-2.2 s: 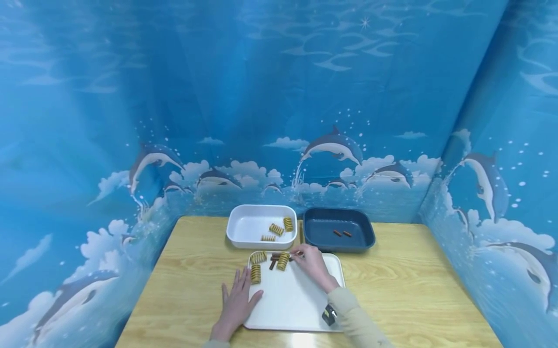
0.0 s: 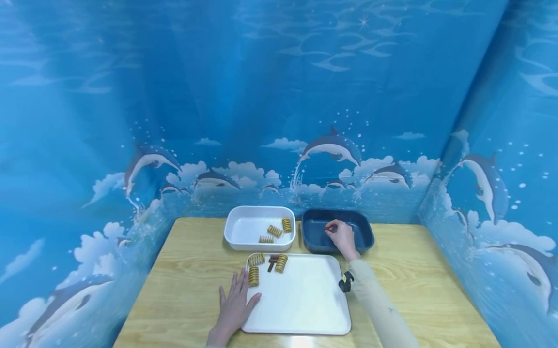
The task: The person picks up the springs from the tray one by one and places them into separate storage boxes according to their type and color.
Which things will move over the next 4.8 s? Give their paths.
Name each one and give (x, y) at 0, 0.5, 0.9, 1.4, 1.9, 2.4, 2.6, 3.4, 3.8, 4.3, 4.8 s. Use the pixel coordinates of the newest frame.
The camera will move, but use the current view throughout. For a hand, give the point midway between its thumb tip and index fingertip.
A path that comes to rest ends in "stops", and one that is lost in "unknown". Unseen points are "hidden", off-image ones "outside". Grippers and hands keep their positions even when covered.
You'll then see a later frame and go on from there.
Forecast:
small red-brown spring: (330, 227) (329, 237) (329, 241) hidden hidden hidden hidden hidden hidden hidden hidden
yellow coil spring: (281, 263) (281, 263) (281, 263) (281, 263) (281, 263) (280, 265) (284, 266) (291, 263) (295, 255) (282, 229) (273, 227)
right hand: (325, 230) (328, 236) (338, 224) (322, 236) (284, 252) (279, 266) (279, 269) (284, 263) (286, 255) (277, 229) (271, 233)

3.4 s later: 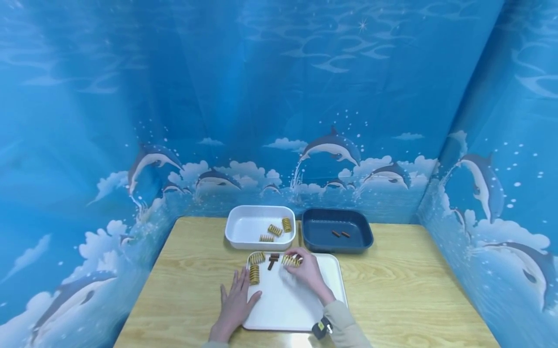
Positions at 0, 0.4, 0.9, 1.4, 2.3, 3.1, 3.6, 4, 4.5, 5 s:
yellow coil spring: (291, 261) (295, 254) (282, 228) (274, 227) (278, 223) stops
small red-brown spring: (270, 266) (270, 266) (270, 266) (270, 266) (270, 266) (270, 266) (272, 267) (275, 266) (283, 256) (296, 244)
right hand: (284, 261) (287, 253) (278, 228) (271, 232) (279, 218) (270, 258) (270, 270) (271, 269) (278, 258) (291, 245)

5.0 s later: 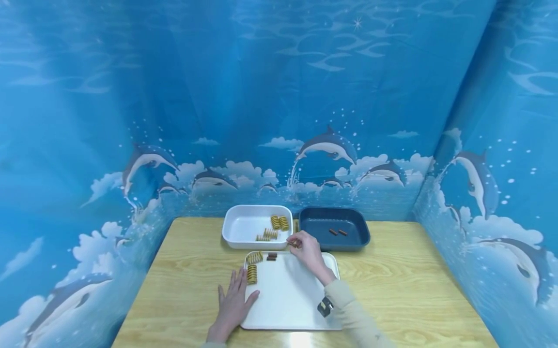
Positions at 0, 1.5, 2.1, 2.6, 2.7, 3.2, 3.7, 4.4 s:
small red-brown spring: (294, 243) (325, 231) (324, 235) stops
right hand: (288, 244) (322, 230) (309, 227) (284, 241) (278, 244) (267, 257) (267, 261) (274, 256)

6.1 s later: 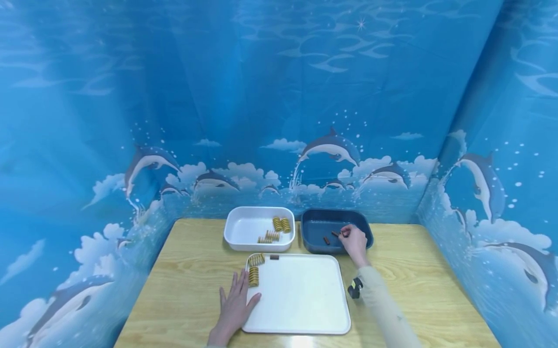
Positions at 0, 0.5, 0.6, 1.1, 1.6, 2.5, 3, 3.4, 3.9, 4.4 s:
small red-brown spring: (274, 257) (274, 257) (274, 257) (274, 257) (274, 257) (274, 257) (273, 258) (273, 262) (279, 259) (287, 254)
right hand: (340, 234) (345, 238) (345, 238) (346, 226) (325, 225) (276, 254) (271, 261) (268, 265) (272, 260) (279, 255)

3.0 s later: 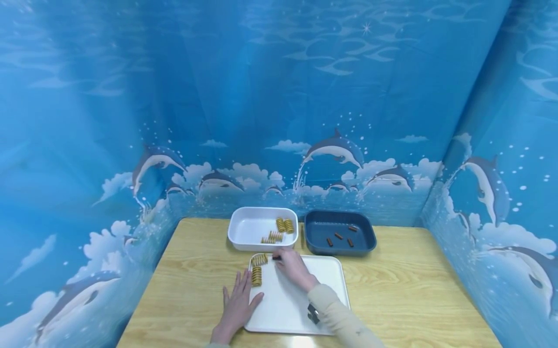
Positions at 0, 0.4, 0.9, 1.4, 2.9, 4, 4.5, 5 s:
small red-brown spring: (276, 258) (276, 263) (282, 259) (291, 254) (335, 237) (332, 243) stops
right hand: (274, 261) (272, 265) (275, 260) (283, 255) (333, 237) (333, 224) (315, 228) (287, 241)

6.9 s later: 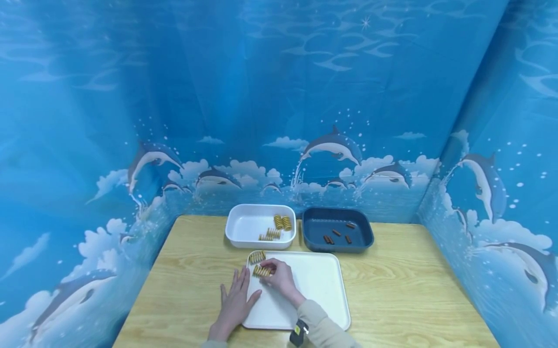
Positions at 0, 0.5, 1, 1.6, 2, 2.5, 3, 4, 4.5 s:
yellow coil spring: (262, 272) (266, 267) (274, 249) (281, 229) (276, 232) (272, 234) stops
right hand: (260, 273) (263, 268) (272, 250) (278, 231) (276, 232) (273, 235) (273, 235) (264, 239) (254, 258)

